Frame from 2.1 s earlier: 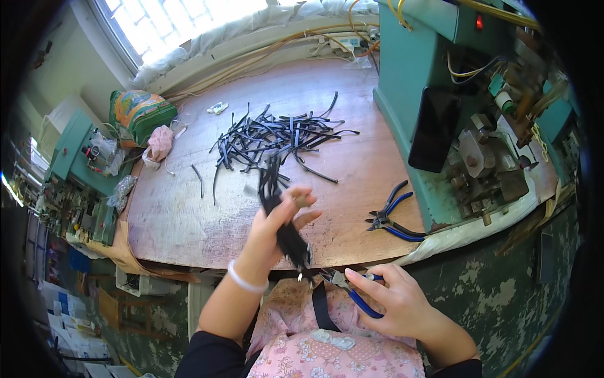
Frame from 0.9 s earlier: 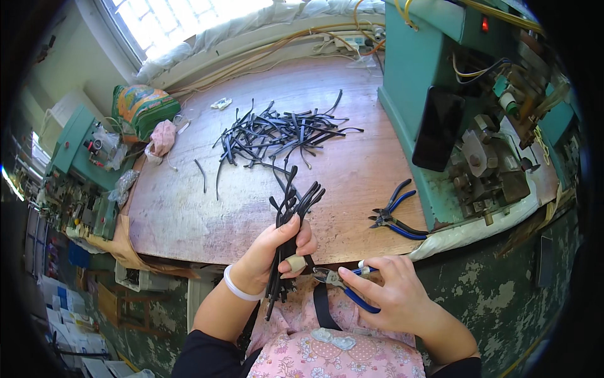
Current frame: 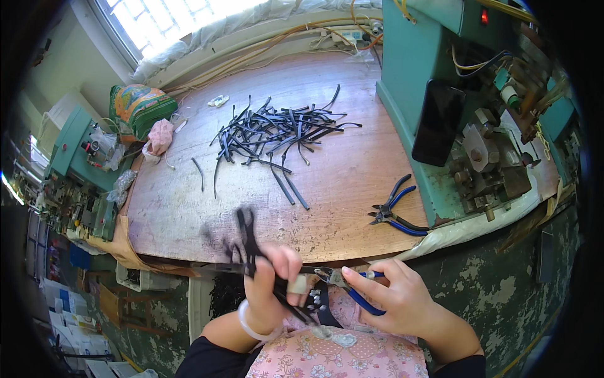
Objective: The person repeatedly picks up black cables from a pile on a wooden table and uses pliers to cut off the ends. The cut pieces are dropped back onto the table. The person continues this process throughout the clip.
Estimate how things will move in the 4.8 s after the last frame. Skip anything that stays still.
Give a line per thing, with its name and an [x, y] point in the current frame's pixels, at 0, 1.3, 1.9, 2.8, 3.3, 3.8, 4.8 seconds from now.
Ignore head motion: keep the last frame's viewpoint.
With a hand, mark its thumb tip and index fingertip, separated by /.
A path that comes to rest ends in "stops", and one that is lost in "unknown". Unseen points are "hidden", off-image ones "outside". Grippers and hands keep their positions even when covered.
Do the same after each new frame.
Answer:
blue-handled cutting pliers: [349, 286] [346, 287] [350, 289] [347, 294] [351, 280] [346, 287] [361, 288]
bundle of black cables: [266, 269] [283, 232] [266, 261] [270, 179] [278, 233] [286, 244] [269, 261]
single black cable: [282, 185] [282, 185] [282, 185] [275, 171] [292, 233] hidden hidden
left hand: [251, 262]/[280, 273] [290, 218]/[293, 240] [265, 251]/[278, 262] [277, 183]/[270, 178] [290, 214]/[294, 228] [298, 229]/[297, 247] [261, 243]/[279, 253]

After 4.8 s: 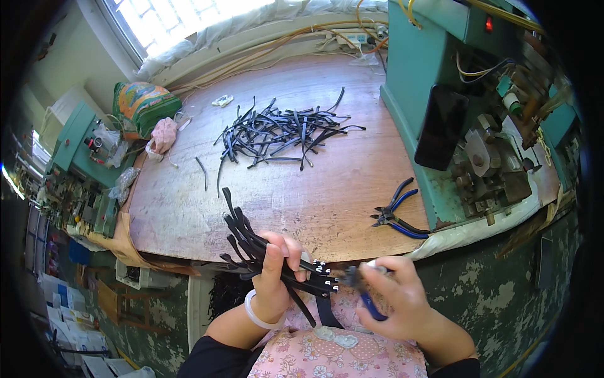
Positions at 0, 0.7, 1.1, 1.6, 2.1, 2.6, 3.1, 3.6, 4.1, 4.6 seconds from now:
blue-handled cutting pliers: [363, 288] [351, 284] [361, 282] [362, 273] [347, 285] [337, 296] [343, 296] [337, 313] [341, 342] [322, 352]
bundle of black cables: [274, 260] [279, 178] [251, 210] [276, 218] [273, 239] [276, 247] [253, 305] [256, 267] [161, 322] [137, 341]
left hand: [266, 243]/[283, 253] [290, 184]/[279, 178] [265, 215]/[256, 215] [278, 218]/[281, 211] [281, 224]/[279, 238] [279, 238]/[280, 251] [263, 314]/[263, 300] [246, 240]/[260, 262] [130, 302]/[155, 323] [113, 330]/[134, 347]
right hand: [357, 308]/[352, 271] [358, 310]/[351, 269] [359, 306]/[360, 262] [357, 305]/[361, 255] [352, 308]/[341, 274] [362, 314]/[337, 289] [363, 317]/[340, 287] [350, 325]/[334, 302] [348, 360]/[333, 332] [332, 370]/[313, 343]

